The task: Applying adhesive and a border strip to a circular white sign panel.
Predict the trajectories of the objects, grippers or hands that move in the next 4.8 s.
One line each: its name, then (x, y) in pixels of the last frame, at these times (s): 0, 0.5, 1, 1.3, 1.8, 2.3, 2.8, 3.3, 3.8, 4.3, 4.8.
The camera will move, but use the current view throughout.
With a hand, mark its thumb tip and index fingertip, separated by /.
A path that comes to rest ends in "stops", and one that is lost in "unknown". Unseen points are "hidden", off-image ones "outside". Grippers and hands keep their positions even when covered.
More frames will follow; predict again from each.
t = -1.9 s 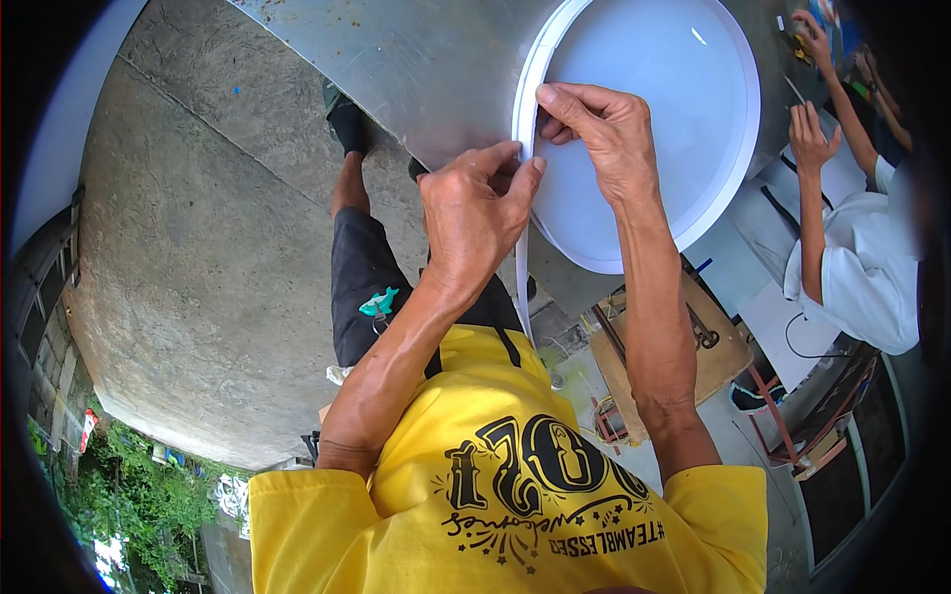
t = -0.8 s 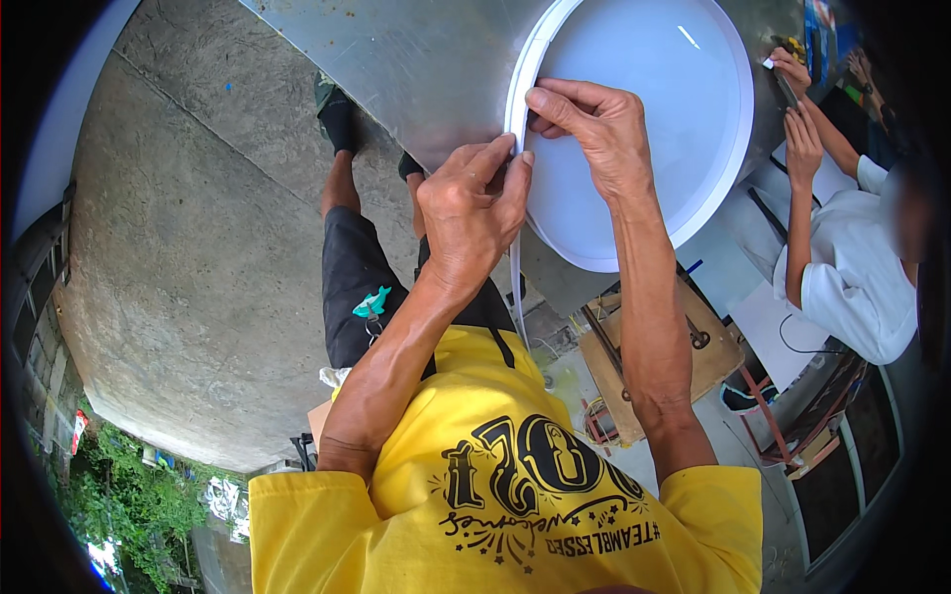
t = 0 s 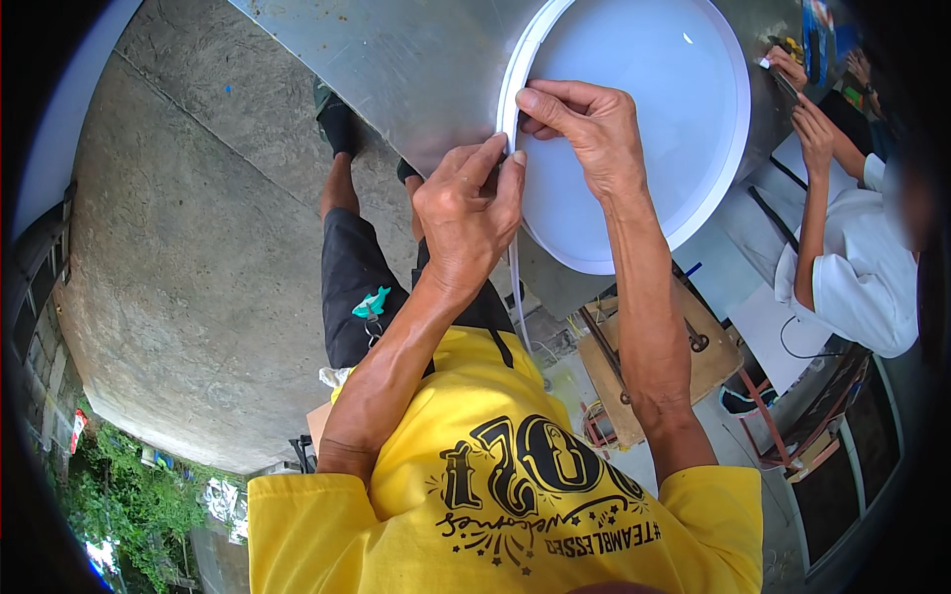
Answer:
white border strip: (510, 140) (510, 139) (511, 140) (515, 144) (509, 131) (506, 180) (510, 142) (510, 134) (509, 129) (512, 133) (513, 136)
left hand: (511, 158)/(498, 135) (511, 158)/(499, 135) (513, 157)/(499, 138) (514, 157)/(501, 138) (514, 158)/(499, 143) (513, 95)/(483, 74) (524, 92)/(501, 76) (519, 100)/(494, 76) (512, 141)/(483, 130) (510, 146)/(488, 131) (515, 151)/(494, 135)
right hand: (519, 97)/(521, 88) (519, 96)/(521, 88) (518, 98)/(520, 92) (519, 103)/(521, 95) (510, 138)/(519, 116) (508, 145)/(513, 126) (512, 156)/(517, 131) (514, 155)/(516, 135) (516, 155)/(516, 131) (517, 178)/(521, 143) (521, 181)/(520, 152)

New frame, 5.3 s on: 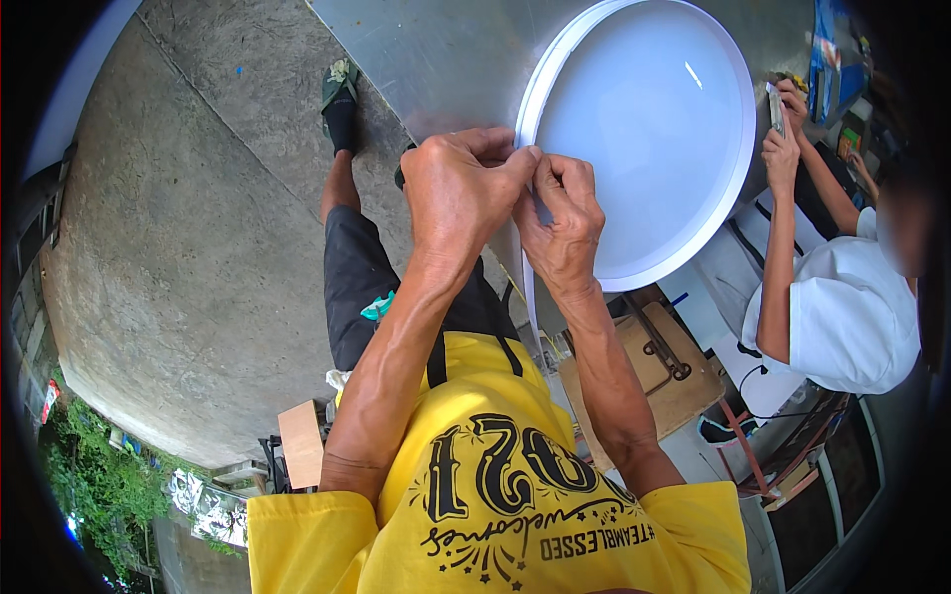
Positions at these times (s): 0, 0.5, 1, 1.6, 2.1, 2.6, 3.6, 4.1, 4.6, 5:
white border strip: (525, 140) (523, 143) (513, 142) (505, 140) (508, 138) (498, 136) (496, 160) (496, 162) (496, 159) (497, 140)
white glue bottle with needle tip: hidden hidden outside outside (630, 204) (599, 205) (584, 225) (585, 231) (627, 191) (698, 54)
left hand: (525, 152)/(503, 138) (524, 155)/(502, 139) (511, 157)/(490, 140) (508, 154)/(486, 137) (513, 155)/(493, 136) (507, 147)/(481, 131) (504, 143)/(481, 128) (501, 143)/(478, 127) (501, 142)/(475, 125) (499, 149)/(477, 132)
right hand: (525, 186)/(531, 156) (571, 175)/(584, 141) (699, 24)/(725, 19) outside (624, 209)/(651, 185) (592, 217)/(623, 198) (575, 236)/(601, 214) (578, 242)/(602, 222) (611, 201)/(645, 178) (682, 60)/(697, 42)

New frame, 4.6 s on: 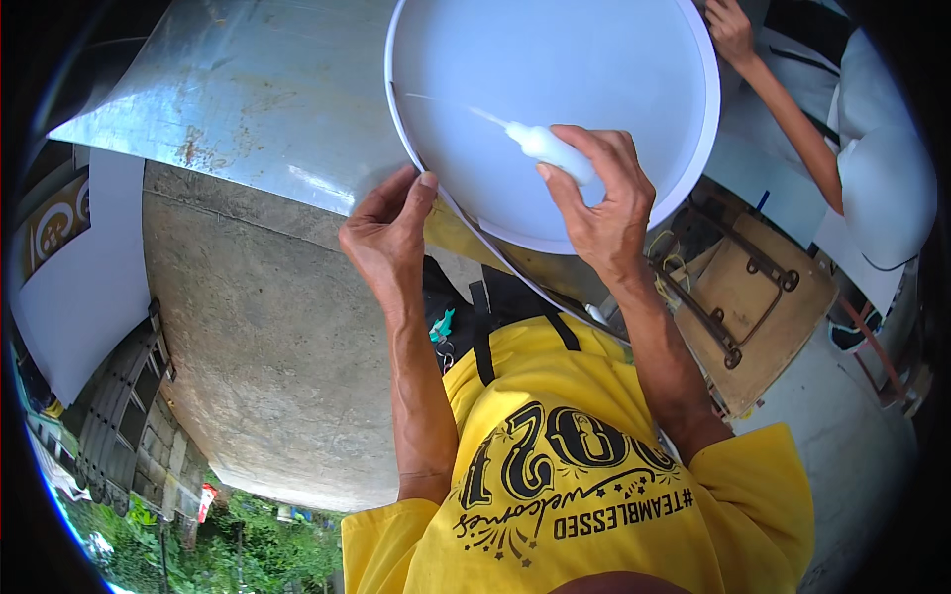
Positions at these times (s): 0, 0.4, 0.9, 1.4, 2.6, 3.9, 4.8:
white border strip: (437, 189) (433, 171) (441, 159) (455, 177) (443, 166) (435, 164) (430, 163)
white glue bottle with needle tip: (553, 151) outside hidden hidden hidden hidden hidden
left hand: (426, 176)/(410, 170) (434, 180)/(418, 172) (444, 172)/(430, 165) (451, 172)/(436, 166) (447, 175)/(435, 167) (452, 184)/(417, 157) (424, 127)/(407, 100)
right hand: (549, 168)/(560, 128) outside outside (433, 149)/(460, 146) (408, 82)/(432, 87) (413, 97)/(433, 100) outside

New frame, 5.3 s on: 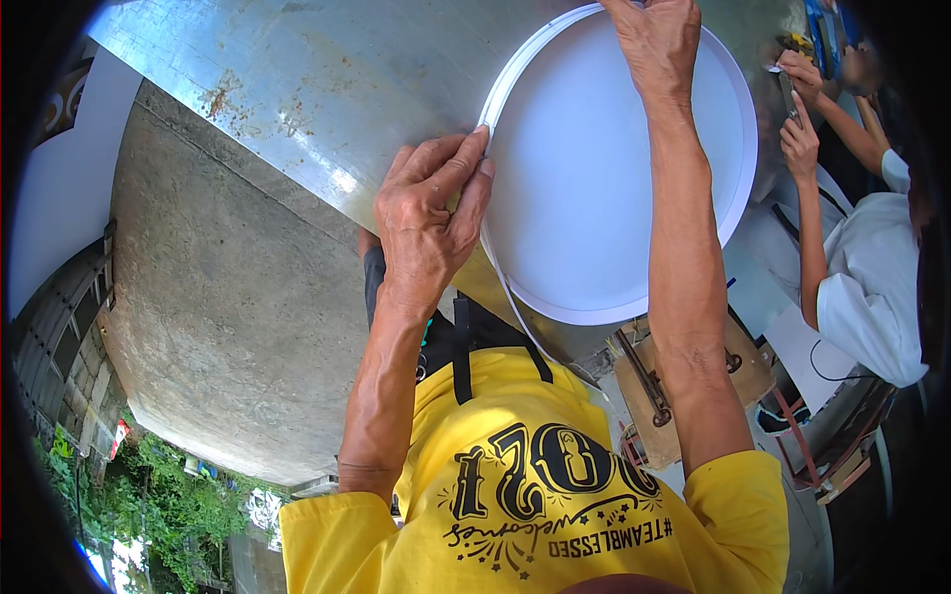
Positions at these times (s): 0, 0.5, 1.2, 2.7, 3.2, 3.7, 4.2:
white border strip: (483, 208) (484, 206) (488, 205) (489, 205) (491, 206) (491, 209) (495, 226)
white glue bottle with needle tip: hidden (656, 144) (649, 182) (650, 184) (673, 176) (682, 10) outside
right hand: outside (650, 163)/(666, 124) (654, 198)/(664, 169) (661, 202)/(665, 167) (672, 187)/(689, 156) (672, 22)/outside outside

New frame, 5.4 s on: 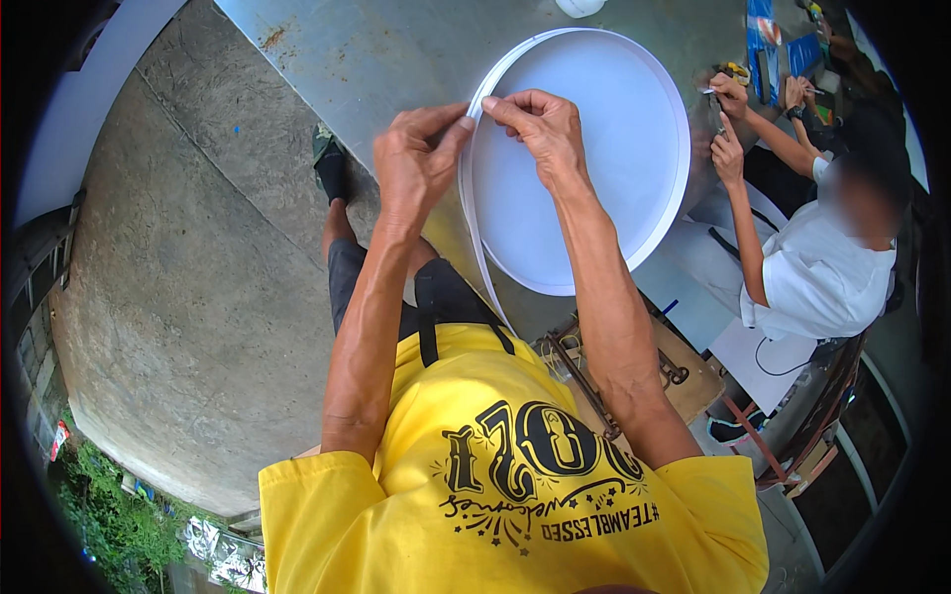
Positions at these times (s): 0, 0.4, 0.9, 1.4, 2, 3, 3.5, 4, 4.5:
white border strip: (465, 181) (467, 188) (448, 183) (446, 174) (446, 180) (462, 187) stops
left hand: (463, 126)/(462, 112) (432, 185)/(426, 172) (444, 200)/(437, 190) (441, 191)/(434, 184) (439, 190)/(434, 185) (463, 193)/(444, 180) stops
right hand: (484, 104)/(495, 111) (481, 98)/(495, 105) (465, 95)/(479, 101) (461, 91)/(475, 98) (461, 87)/(475, 95) (470, 84)/(485, 89) stops

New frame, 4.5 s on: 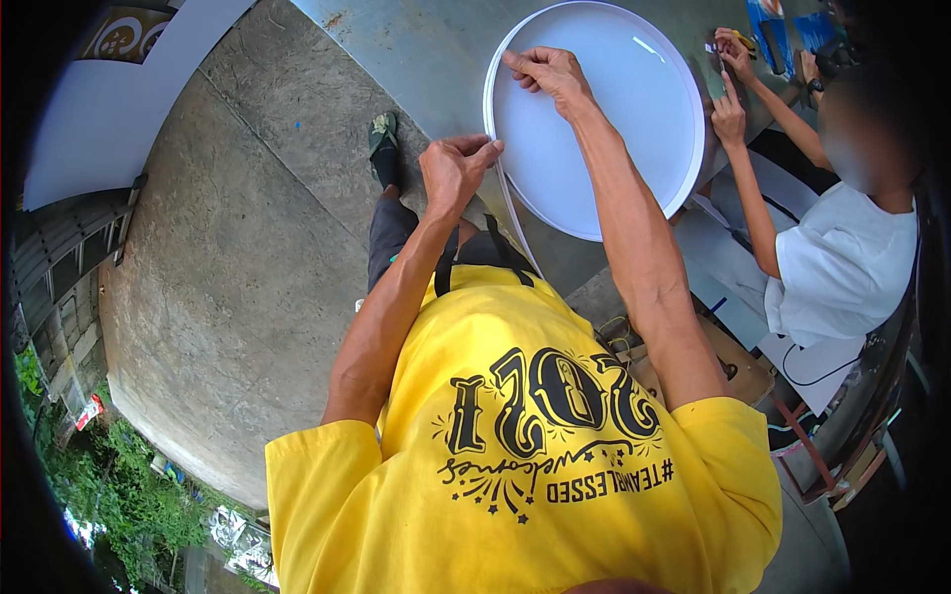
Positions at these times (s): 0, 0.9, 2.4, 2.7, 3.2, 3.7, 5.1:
white border strip: (495, 146) (497, 158) (506, 176) (508, 174) (515, 175) (515, 175) (528, 189)
right hand: (498, 59)/(510, 69) (509, 242)/(537, 207) (521, 244)/(534, 224) (524, 245)/(535, 240) (536, 245)/(544, 242) (555, 234)/(553, 221) (557, 239)/(555, 223)

